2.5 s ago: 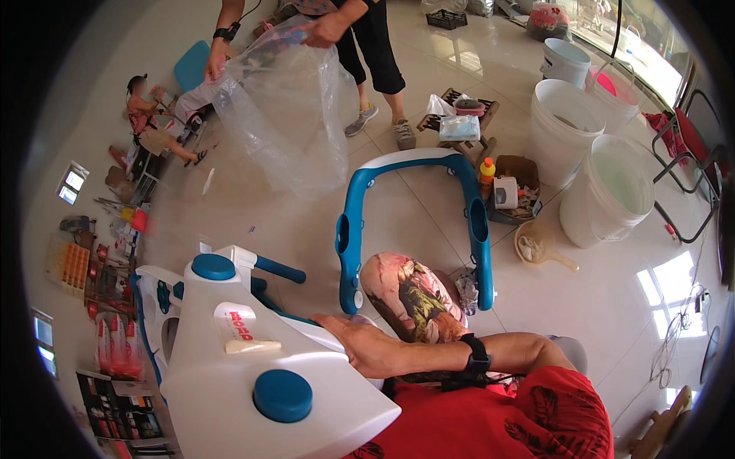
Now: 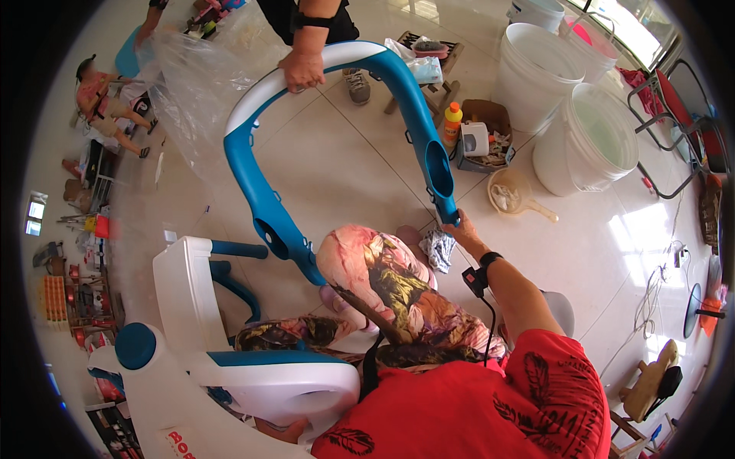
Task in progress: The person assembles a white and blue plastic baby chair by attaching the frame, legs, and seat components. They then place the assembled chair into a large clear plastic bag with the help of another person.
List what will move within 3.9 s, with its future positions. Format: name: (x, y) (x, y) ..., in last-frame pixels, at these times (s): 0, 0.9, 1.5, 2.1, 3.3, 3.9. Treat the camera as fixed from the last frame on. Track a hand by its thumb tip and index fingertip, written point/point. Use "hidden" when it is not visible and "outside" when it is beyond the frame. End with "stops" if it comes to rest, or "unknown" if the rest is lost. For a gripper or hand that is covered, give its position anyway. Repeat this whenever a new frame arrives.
white baby chair body with grey fabric seat: (235, 402) (236, 397) (235, 381) (219, 349) (211, 380) (205, 375)
left hand: (310, 426)/(263, 399) (307, 405)/(268, 383) (312, 401)/(269, 372) (334, 378)/(287, 343) (258, 433)/(249, 423) (225, 426)/(226, 421)
right hand: (441, 226)/(455, 208) (456, 251)/(451, 239) (264, 259)/(260, 256) (273, 318)/(261, 300) (471, 380)/(441, 279) (477, 358)/(442, 273)

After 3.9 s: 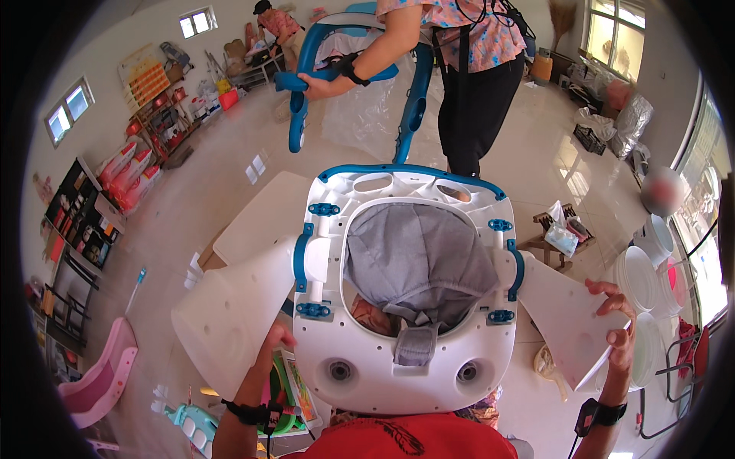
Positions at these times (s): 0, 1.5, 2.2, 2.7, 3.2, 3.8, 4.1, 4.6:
white baby chair body with grey fabric seat: (408, 287) (398, 269) (399, 273) (393, 289) (398, 298) (431, 329) (459, 331) (494, 329)
blue curved handle bar: (327, 78) (327, 78) (248, 153) (179, 188) (73, 151) hidden (696, 331) (557, 291)
left hand: (283, 333)/(286, 330) (272, 118)/(292, 129) (221, 145)/(224, 137) (149, 200)/(155, 181) (68, 205)/(76, 171) (152, 285)/(175, 151) (300, 365)/(289, 229) (376, 301)/(381, 244)
right hand: (605, 330)/(595, 309) (625, 365)/(616, 350) (624, 346)/(615, 336) (624, 314)/(614, 303) (619, 308)/(608, 298) (609, 311)/(598, 299) (607, 311)/(596, 300) (605, 312)/(592, 302)

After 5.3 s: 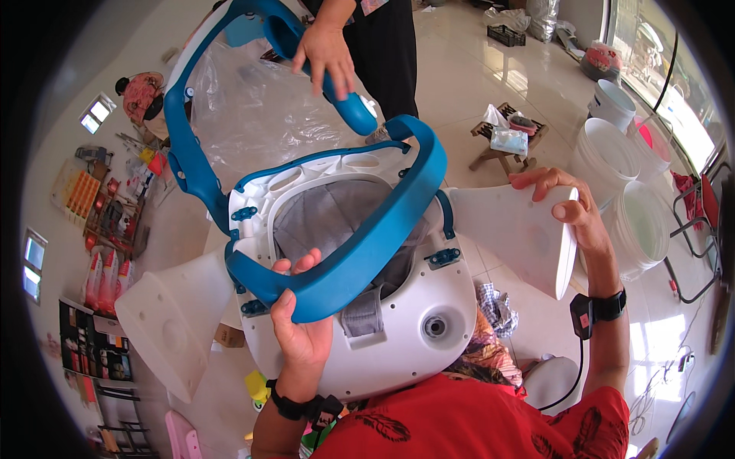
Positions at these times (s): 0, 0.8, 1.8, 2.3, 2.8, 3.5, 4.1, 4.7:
white baby chair body with grey fabric seat: (350, 275) (314, 268) (326, 276) (337, 284) (333, 278) (332, 281) (325, 279) (314, 277)
blue curved handle bar: (379, 235) (369, 258) (355, 268) (334, 162) (387, 181) (392, 227) (409, 234) (407, 227)
left hand: (289, 296)/(282, 262) (307, 297)/(295, 261) (407, 336)/(386, 295) (401, 333)/(387, 292) (403, 336)/(389, 295) (407, 330)/(393, 293) (408, 323)/(395, 292) (384, 306)/(345, 261)
right hand: (556, 213)/(534, 200) (402, 253)/(371, 212) (372, 253)/(334, 238) (403, 171)/(357, 123) (416, 185)/(365, 155) (396, 224)/(365, 217) (423, 248)/(384, 225) (422, 244)/(382, 230)

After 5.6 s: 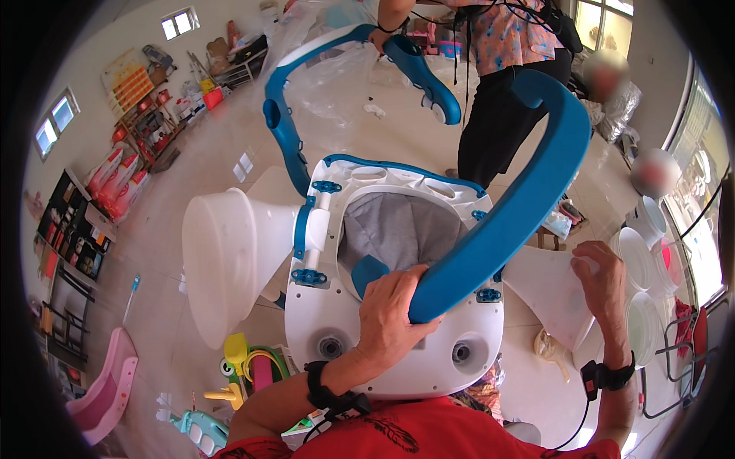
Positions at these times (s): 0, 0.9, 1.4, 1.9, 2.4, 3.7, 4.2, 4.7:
white baby chair body with grey fabric seat: (396, 270) (406, 272) (411, 270) (404, 270) (424, 319) (415, 276) (412, 276) (403, 281)
blue curved handle bar: (517, 218) (559, 232) (576, 238) (593, 260) (390, 167) (232, 211) (260, 212) hidden
left hand: (436, 312)/(427, 270) (444, 320)/(442, 279) (447, 323)/(447, 281) (428, 333)/(444, 284) (376, 419)/(326, 277) (244, 244)/(229, 242) (272, 253)/(253, 240) (287, 256)/(280, 238)
right hand: (579, 263)/(581, 253) (596, 295)/(602, 276) unknown

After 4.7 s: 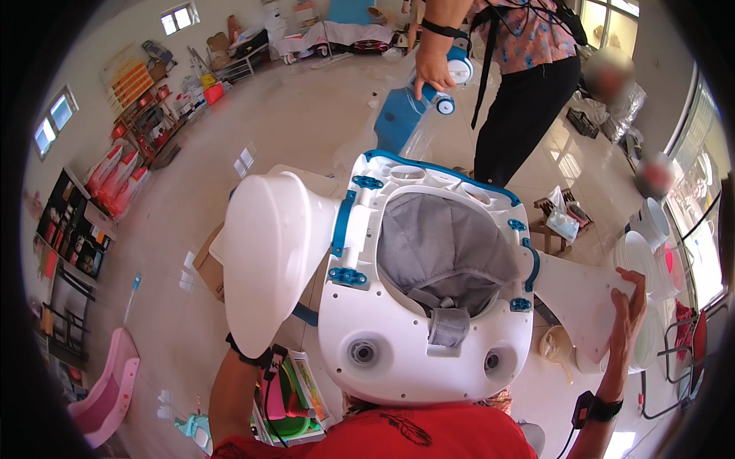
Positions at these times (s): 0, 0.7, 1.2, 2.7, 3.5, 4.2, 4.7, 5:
white baby chair body with grey fabric seat: (427, 285) (438, 290) (434, 289) (423, 257) (429, 272) (441, 278) stops
left hand: (307, 260)/(297, 240) (343, 270)/(348, 251) (341, 279)/(348, 263) (351, 316)/(344, 268) (348, 309)/(344, 266) stops
right hand: (620, 296)/(624, 278) (633, 299)/(631, 273) (532, 338)/(535, 307) (478, 304)/(484, 283) (512, 330)/(521, 319) (522, 335)/(519, 329) stops

